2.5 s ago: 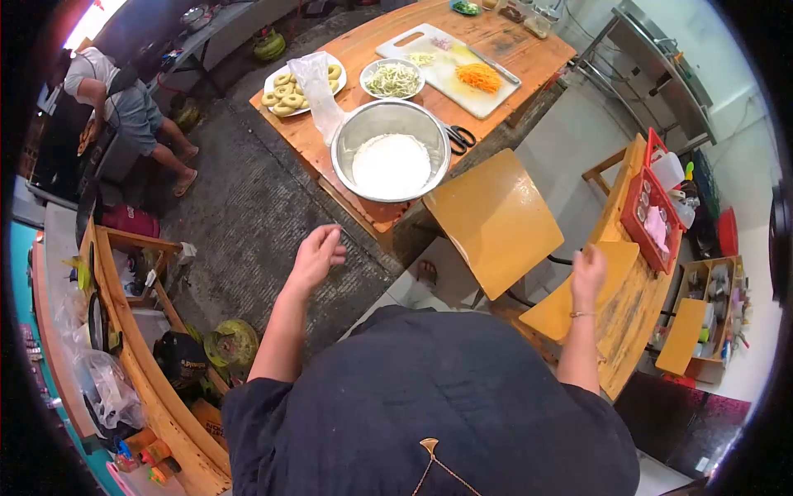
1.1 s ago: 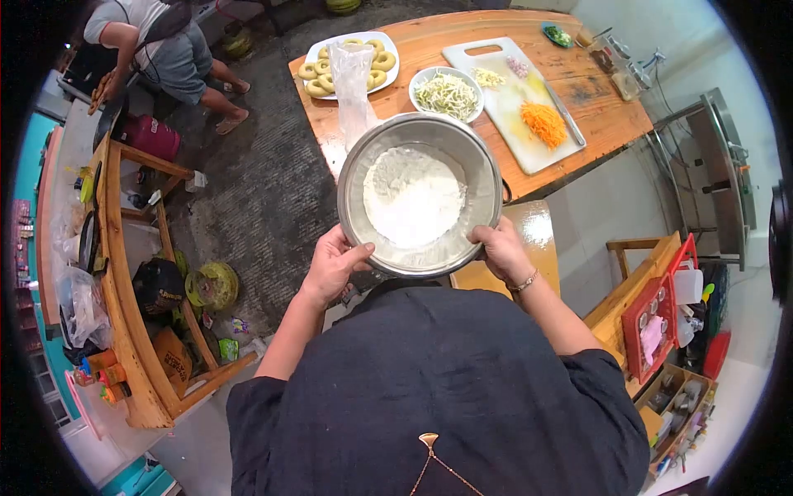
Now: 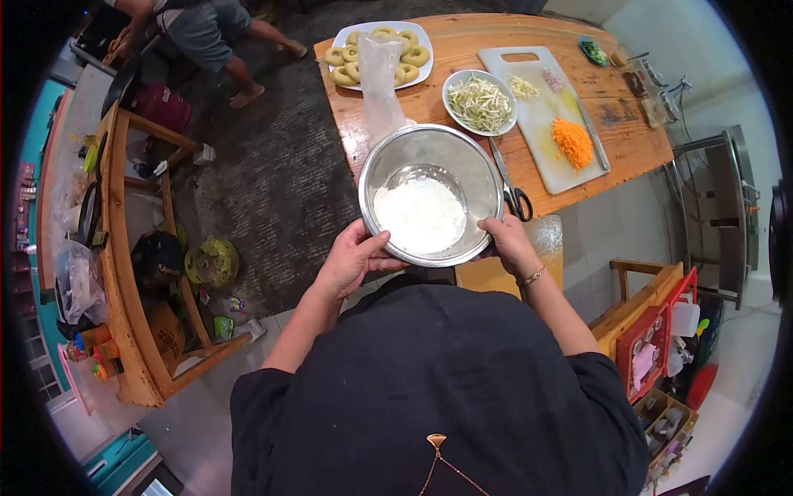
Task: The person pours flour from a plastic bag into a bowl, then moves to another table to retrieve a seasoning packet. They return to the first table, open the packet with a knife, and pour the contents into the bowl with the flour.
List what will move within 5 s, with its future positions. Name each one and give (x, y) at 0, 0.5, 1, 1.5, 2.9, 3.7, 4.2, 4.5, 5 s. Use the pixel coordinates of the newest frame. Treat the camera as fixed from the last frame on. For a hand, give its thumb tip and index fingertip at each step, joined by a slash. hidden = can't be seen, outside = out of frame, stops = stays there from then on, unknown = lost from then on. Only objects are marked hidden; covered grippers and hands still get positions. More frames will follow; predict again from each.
stainless steel mixing bowl: (431, 195) (431, 195) (431, 194) (431, 193) (436, 199) (450, 208) (421, 191) (401, 171) (401, 174)
clear plastic bag of flour: (382, 94) (382, 94) (382, 94) (382, 94) (382, 94) (367, 96) (272, 144) (252, 203) (328, 236)
left hand: (387, 230)/(393, 224) (387, 237)/(394, 238) (388, 237)/(393, 239) (379, 233)/(382, 238) (375, 159)/(379, 172) (369, 104)/(378, 100) (256, 138)/(273, 121) (231, 199)/(254, 180) (340, 223)/(358, 212)
right hand: (481, 222)/(472, 221) (498, 197)/(509, 176) (449, 218)/(449, 215) (436, 220)/(438, 221) (470, 232)/(498, 212) (500, 245)/(507, 229) (472, 218)/(478, 206) (461, 182)/(471, 167) (361, 178)/(317, 138)

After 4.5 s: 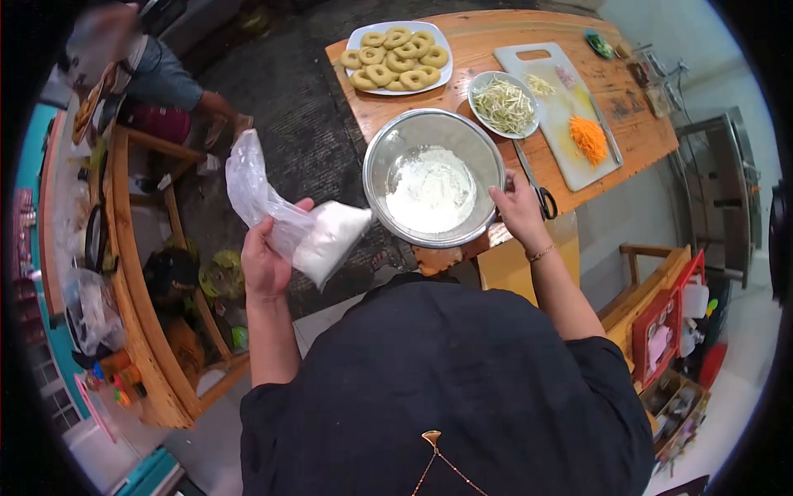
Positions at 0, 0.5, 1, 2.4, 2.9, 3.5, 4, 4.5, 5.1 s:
clear plastic bag of flour: (295, 223) (390, 253) (377, 287) (365, 189) (377, 177) (386, 179) (353, 203) (362, 222) (366, 217)
left hand: (267, 219)/(287, 196) (396, 240)/(409, 226) (335, 289)/(386, 251) (355, 188)/(337, 147) (386, 177)/(366, 128) (377, 178)/(360, 136) (278, 228)/(277, 192) (285, 259)/(302, 235) (299, 226)/(332, 210)
right hand: (495, 187)/(503, 171) (426, 198)/(384, 159) (395, 207)/(389, 202) (441, 171)/(432, 158) (443, 163)/(446, 157) (453, 164)/(451, 162) (448, 149)/(450, 152) (421, 154)/(420, 148) (429, 120)/(443, 134)

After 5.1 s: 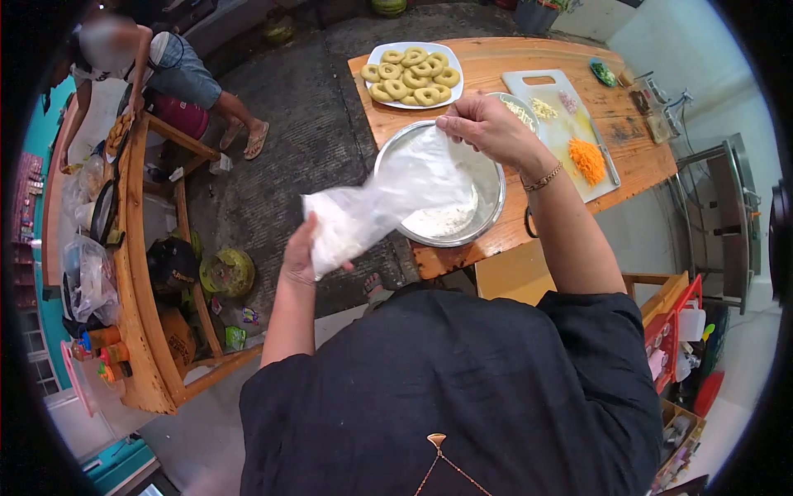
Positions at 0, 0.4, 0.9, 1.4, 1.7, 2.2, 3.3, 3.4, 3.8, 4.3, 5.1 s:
stainless steel mixing bowl: (441, 184) (441, 184) (440, 184) (417, 177) (413, 178) (405, 197) (436, 173) (431, 170) (434, 167) (439, 171) (439, 171)
clear plastic bag of flour: (375, 205) (353, 168) (314, 173) (279, 171) (258, 188) (235, 206) (266, 221) (267, 219) (260, 216) (308, 198) (386, 137)
left hand: (312, 211)/(343, 204) (297, 183)/(327, 179) (265, 197)/(292, 186) (242, 207)/(270, 186) (228, 227)/(252, 203) (214, 253)/(231, 221) (243, 282)/(253, 238) (242, 281)/(251, 236) (235, 282)/(246, 235) (248, 207)/(280, 197) (384, 116)/(394, 97)
right hand: (438, 121)/(449, 135) (437, 105)/(440, 143) (469, 217)/(469, 225) (459, 213)/(455, 210) (450, 220)/(446, 218) (451, 232)/(447, 235) (469, 205)/(463, 208) (470, 205)/(464, 204) (478, 198)/(472, 197) (483, 148)/(489, 123) (462, 166)/(462, 159)

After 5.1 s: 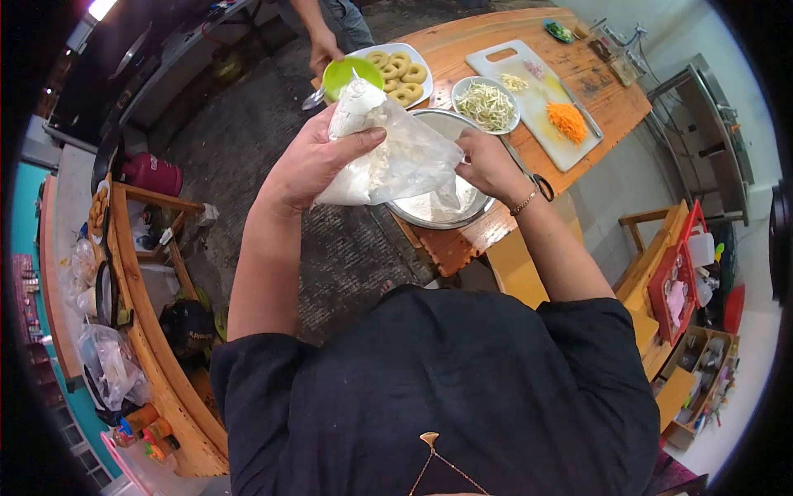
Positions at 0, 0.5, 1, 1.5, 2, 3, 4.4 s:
clear plastic bag of flour: (382, 151) (378, 149) (329, 181) (334, 187) (355, 189) (344, 259) (343, 256)
left hand: (383, 133)/(384, 111) (373, 130)/(377, 106) (263, 193)/(286, 176) (286, 210)/(321, 196) (296, 211)/(347, 206) (304, 244)/(311, 239) (330, 275)/(326, 251)
right hand: (459, 161)/(457, 154) (454, 162)/(457, 159) (404, 143)/(411, 135) (335, 129)/(348, 121) (377, 105)/(393, 112) (329, 228)/(343, 236) (476, 181)/(469, 198)

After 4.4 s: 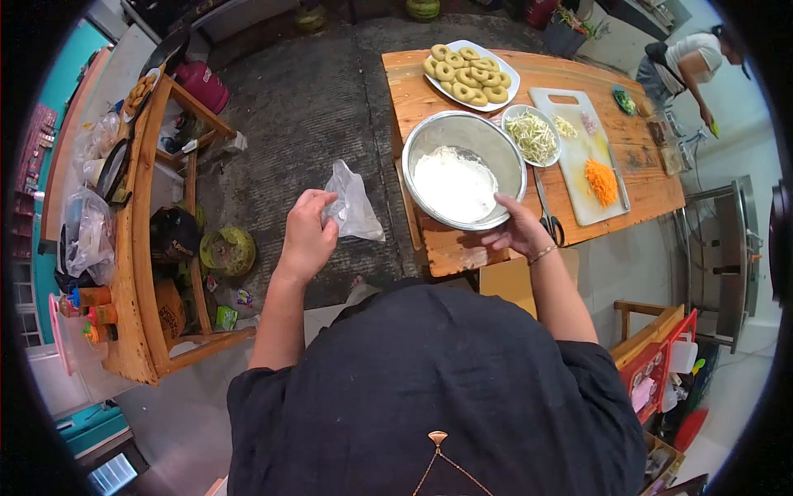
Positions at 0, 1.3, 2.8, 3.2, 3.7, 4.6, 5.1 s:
clear plastic bag of flour: (348, 208) (350, 161) (428, 171) (434, 156) (428, 158) (427, 174) (409, 159)
left hand: (328, 221)/(335, 198) (318, 180)/(337, 151) (459, 155)/(459, 128) (441, 144)/(445, 123) (436, 147)/(439, 126) (465, 160)/(467, 139) (398, 153)/(406, 119)
right hand: (497, 194)/(485, 210) (456, 193)/(464, 180) (507, 135)/(505, 137) (446, 213)/(459, 177) (471, 183)/(468, 179) (477, 140)/(470, 137) (481, 181)/(486, 183)

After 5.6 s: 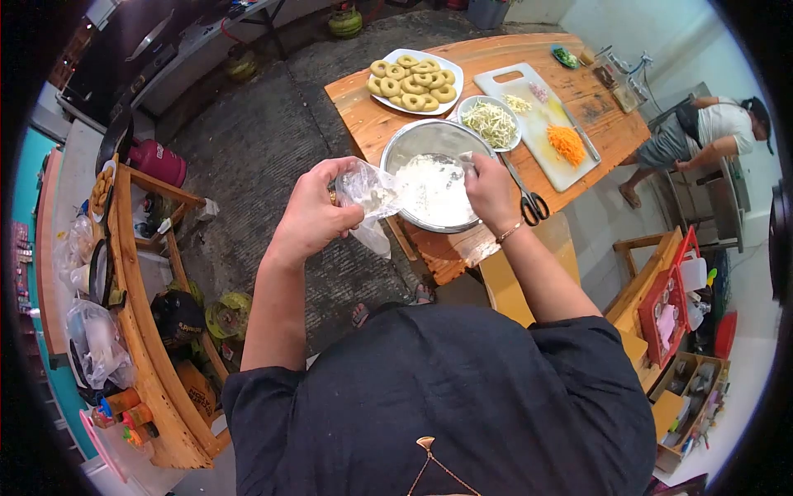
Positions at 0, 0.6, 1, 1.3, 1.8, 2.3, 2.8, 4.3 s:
stainless steel mixing bowl: (439, 175) (447, 191) (450, 193) (450, 193) (458, 199) (450, 202) stops
clear plastic bag of flour: (368, 203) (362, 209) (353, 215) (330, 228) (284, 245) (272, 266) (293, 283) (174, 376)
left hand: (358, 209)/(359, 172) (346, 215)/(352, 174) (333, 224)/(340, 180) (311, 239)/(316, 194) (267, 253)/(271, 210) (255, 274)/(260, 231) (279, 281)/(281, 248) (169, 370)/(175, 364)
right hand: (465, 166)/(463, 161) (436, 206)/(453, 197) (507, 200)/(520, 202) (479, 233)/(475, 235) (478, 250)/(473, 248) (464, 246)/(455, 268) (302, 308)/(297, 234) (158, 382)/(150, 360)

